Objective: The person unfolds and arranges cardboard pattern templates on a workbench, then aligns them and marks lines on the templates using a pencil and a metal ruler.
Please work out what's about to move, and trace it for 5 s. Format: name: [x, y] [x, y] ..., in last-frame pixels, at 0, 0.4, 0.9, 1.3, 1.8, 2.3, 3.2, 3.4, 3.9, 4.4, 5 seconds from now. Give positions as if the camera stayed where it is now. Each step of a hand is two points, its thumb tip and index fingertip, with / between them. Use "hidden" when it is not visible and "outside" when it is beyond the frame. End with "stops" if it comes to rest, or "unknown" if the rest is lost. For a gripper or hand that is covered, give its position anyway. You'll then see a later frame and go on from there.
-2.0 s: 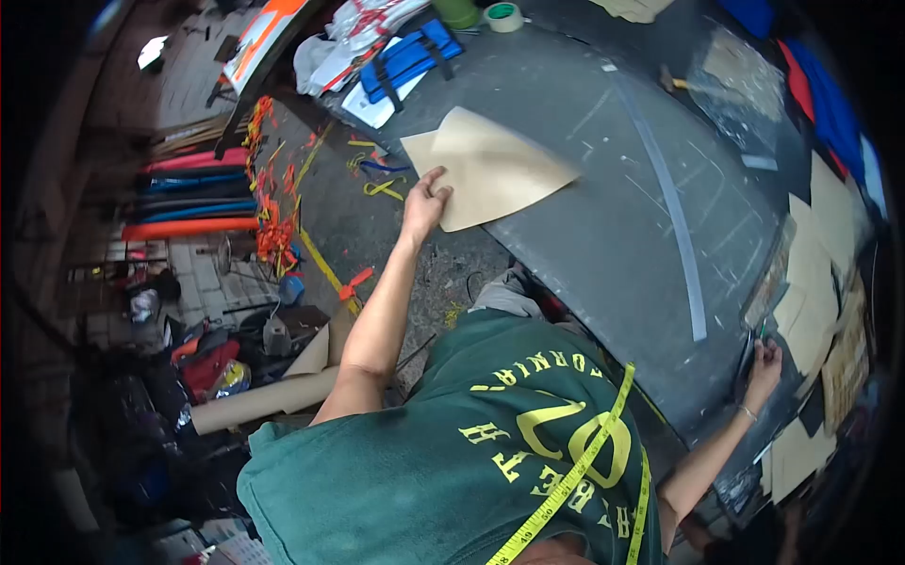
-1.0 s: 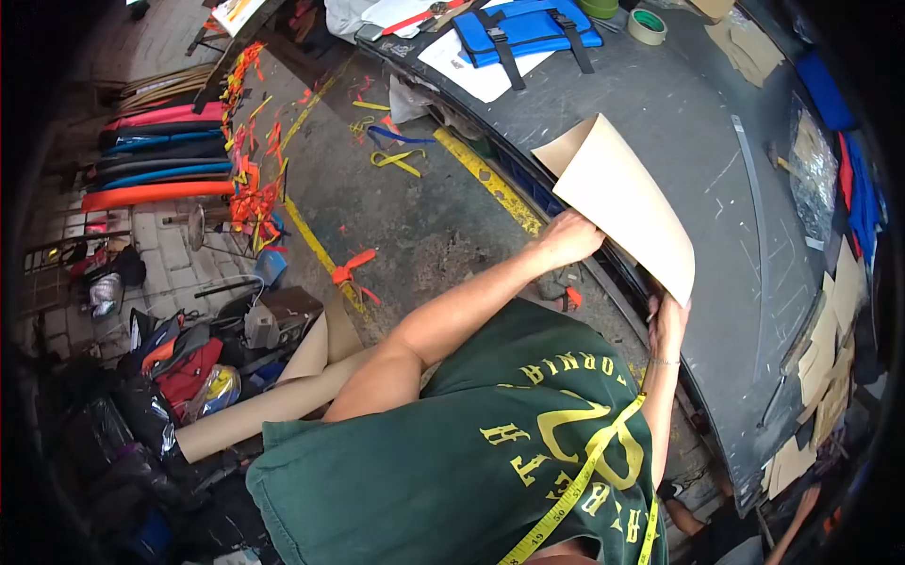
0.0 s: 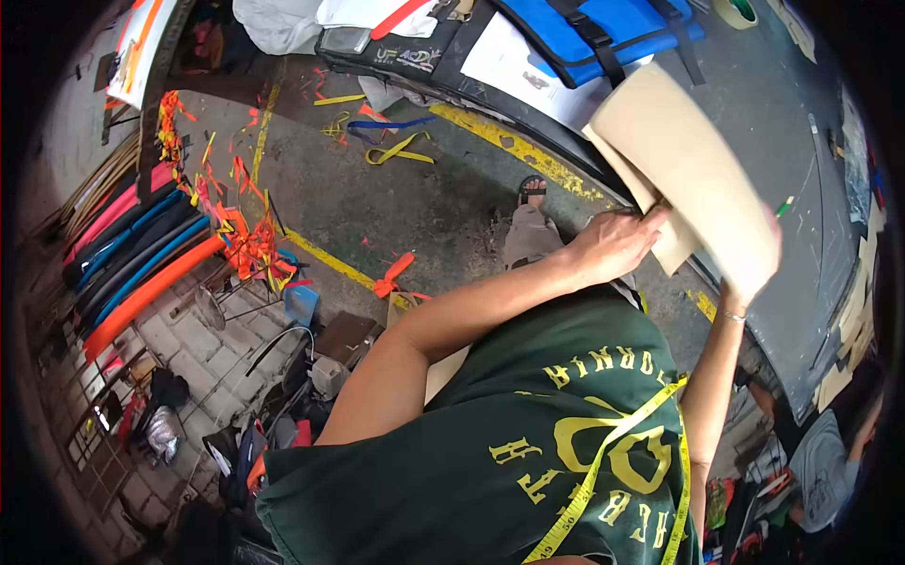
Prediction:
large curled cardboard sheet: [679, 162] [646, 129] [656, 120] [612, 108] [594, 113] [579, 111] [605, 121] [686, 183] [723, 207] [711, 199] [720, 211]
green pencil: [782, 209] hidden hidden hidden hidden [668, 220] [698, 159] hidden hidden hidden [736, 329]
left hand: [652, 238]/[661, 198] [595, 214]/[581, 153] [622, 195]/[646, 157] [606, 143]/[614, 100] [604, 145]/[602, 86] [610, 159]/[603, 87] [629, 161]/[627, 99] [676, 209]/[679, 176] [706, 264]/[725, 202] [698, 262]/[705, 204] [701, 274]/[723, 253]
right hand: [746, 226]/[756, 207] [738, 159]/[737, 158] [734, 165]/[729, 160] [699, 92]/[697, 97] [711, 155]/[709, 143] [651, 202]/[658, 203] [666, 154]/[679, 155] [738, 225]/[741, 214] [747, 230]/[755, 231] [745, 235]/[751, 231] [732, 311]/[733, 305]

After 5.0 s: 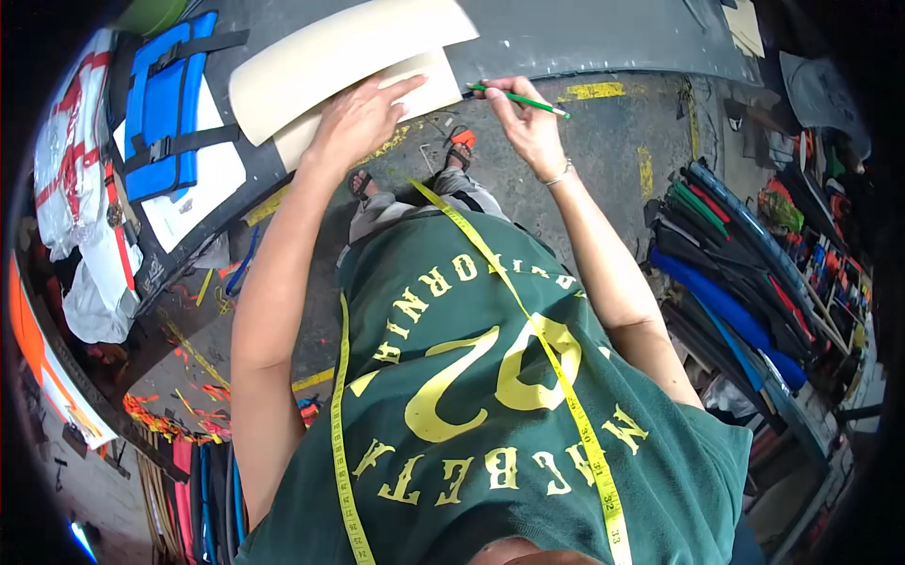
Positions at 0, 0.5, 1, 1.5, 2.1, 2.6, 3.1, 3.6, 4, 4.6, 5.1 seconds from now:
large curled cardboard sheet: [353, 68] [336, 69] [503, 41] [508, 45] [515, 29] [507, 27] [502, 28] [496, 24] [544, 19] [609, 28] [606, 18]
green pencil: [520, 99] [508, 88] [603, 44] [605, 41] [621, 37] [640, 81] [643, 85] [622, 49] [645, 40] [680, 50] [685, 53]
left hand: [416, 118]/[415, 76] [423, 112]/[416, 75] [489, 66]/[488, 26] [511, 61]/[482, 22] [528, 60]/[531, 24] [589, 64]/[571, 27] [593, 64]/[563, 28] [576, 48]/[560, 25] [563, 7]/outside [596, 21]/outside [603, 19]/outside
right hand: [489, 94]/[488, 88] [489, 105]/[489, 105] [576, 50]/[597, 27] [592, 40]/[598, 38] [612, 38]/[608, 40] [621, 72]/[621, 69] [625, 75]/[626, 70] [620, 59]/[607, 66] [640, 43]/[637, 36] [669, 56]/[671, 55] [670, 58]/[672, 54]

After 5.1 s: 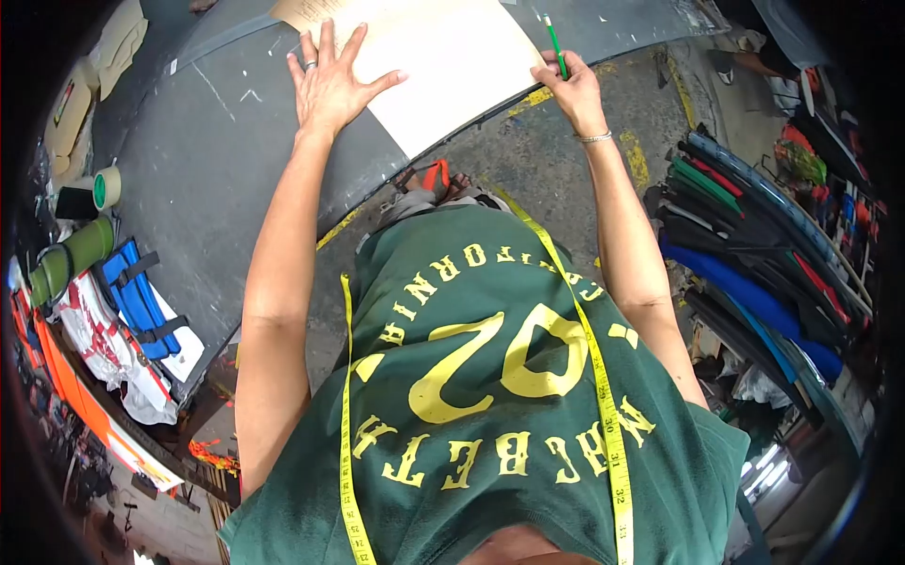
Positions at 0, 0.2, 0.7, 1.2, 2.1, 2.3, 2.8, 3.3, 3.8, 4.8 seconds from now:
large curled cardboard sheet: [431, 59] [430, 61] [436, 60] [422, 26] stops
green pencil: [556, 48] [553, 49] [555, 49] outside hidden outside [544, 19] [544, 46] outside outside
long metal ruler: [223, 37] [223, 37] [223, 37] [223, 37] outside outside [347, 10] stops
left hand: [403, 82]/[365, 25] [403, 82]/[367, 26] [405, 84]/[368, 27] [406, 80]/[367, 24] [410, 79]/[376, 3] [411, 83]/[375, 1] [403, 83]/[344, 9] [403, 81]/[340, 10] [406, 47]/outside outside
right hand: [533, 68]/[541, 57] [532, 71]/[537, 50] [532, 71]/[536, 53] [530, 13]/[529, 2] unknown

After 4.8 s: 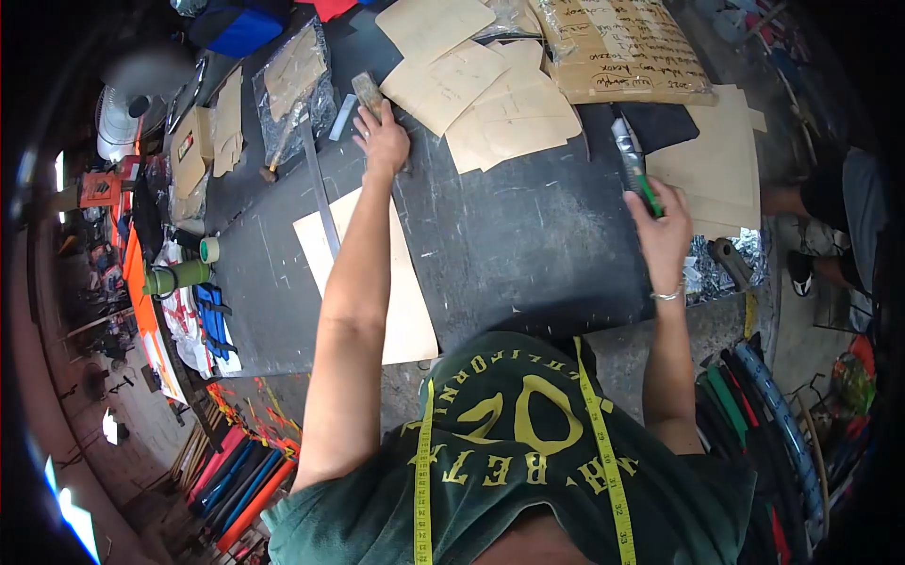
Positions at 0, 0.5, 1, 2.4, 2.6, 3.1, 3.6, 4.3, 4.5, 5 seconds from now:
green pencil: [648, 194] [635, 187] [561, 260] [567, 359] [566, 358] [594, 375] [605, 371] [511, 352] [511, 350] [499, 300]
silver utility knife: [628, 150] [673, 179] stops
plastic-wrapped metal bar: [373, 105] [386, 136] [386, 136] [386, 136] [386, 136] [386, 136] [386, 136] hidden hidden hidden
small square cardboard template: [444, 85] [443, 75] [518, 241] [479, 295] [480, 292] [582, 275] [559, 278] [485, 303] stops
left hand: [397, 128]/[381, 102] [445, 114]/[442, 95] [452, 272]/[435, 239] [446, 323]/[429, 322] [444, 320]/[427, 322] [548, 301]/[540, 289] [522, 303]/[504, 291] [453, 320]/[422, 276] [451, 318]/[424, 276] [452, 315]/[433, 274]
right hand: [632, 194]/[650, 177] [620, 189]/[628, 183] [518, 271]/[529, 247] [546, 351]/[555, 346] [551, 365]/[563, 360] [576, 375]/[583, 368] [583, 366]/[586, 362] [496, 356]/[488, 337] [495, 354]/[489, 334] [474, 301]/[473, 284]

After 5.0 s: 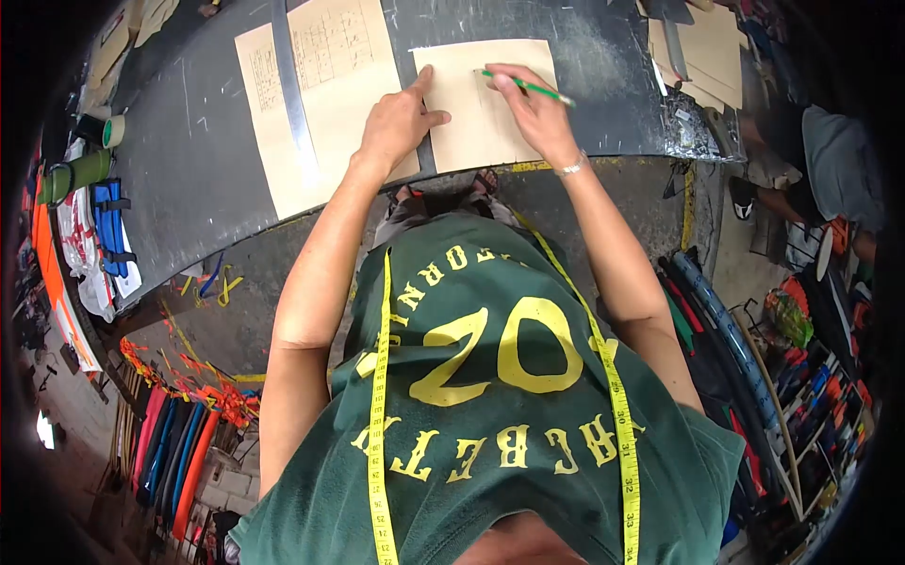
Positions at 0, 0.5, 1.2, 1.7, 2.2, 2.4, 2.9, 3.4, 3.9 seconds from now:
green pencil: [527, 86] [476, 31] outside hidden hidden hidden outside stops
small square cardboard template: [485, 105] [485, 105] [485, 105] [485, 105] [474, 28] outside [463, 8] [461, 6] outside
right hand: [495, 83]/[492, 69] [450, 36]/[456, 38] outside outside unknown

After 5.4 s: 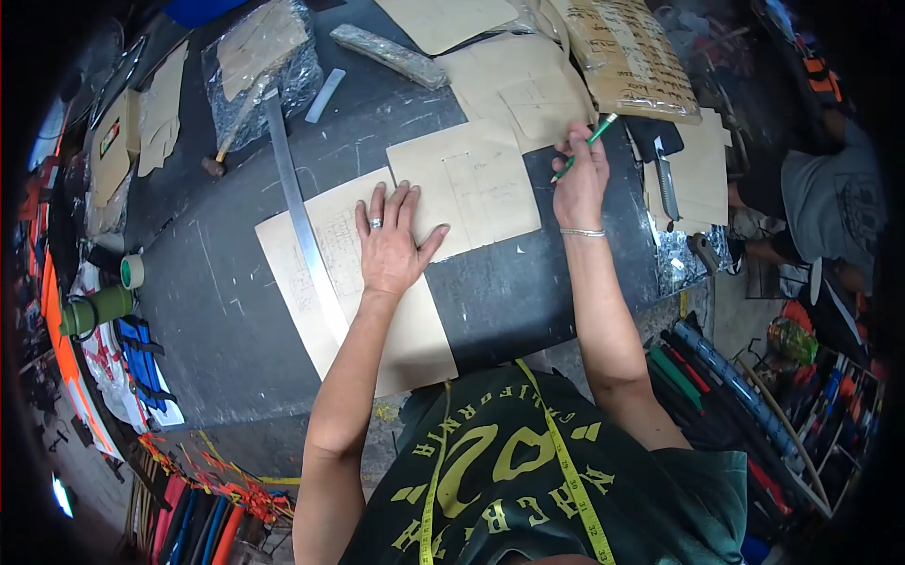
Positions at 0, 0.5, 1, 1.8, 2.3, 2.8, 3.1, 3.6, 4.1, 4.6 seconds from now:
green pencil: [584, 147] [502, 106] [421, 77] [517, 239] [520, 252] [536, 219] [587, 151] [588, 136] [631, 138] [587, 134]
plastic-wrapped metal bar: [389, 56] [371, 48] [385, 70] [475, 209] [469, 244] [477, 240] [495, 238] stops
left hand: [444, 229]/[412, 189] [444, 231]/[412, 188] [443, 232]/[411, 191] [412, 222]/[405, 190] [397, 231]/[405, 190] [396, 228]/[407, 189] [397, 226]/[408, 189] [399, 223]/[408, 190] [398, 223]/[405, 190] [425, 133]/[414, 111]
right hand: [569, 130]/[566, 121] [386, 72]/[402, 47] [403, 109]/[425, 97] [502, 252]/[514, 221] [520, 260]/[513, 228] [534, 222]/[531, 195] [570, 157]/[568, 149] [565, 142]/[570, 132] [594, 136]/[615, 134] [564, 147]/[597, 128]

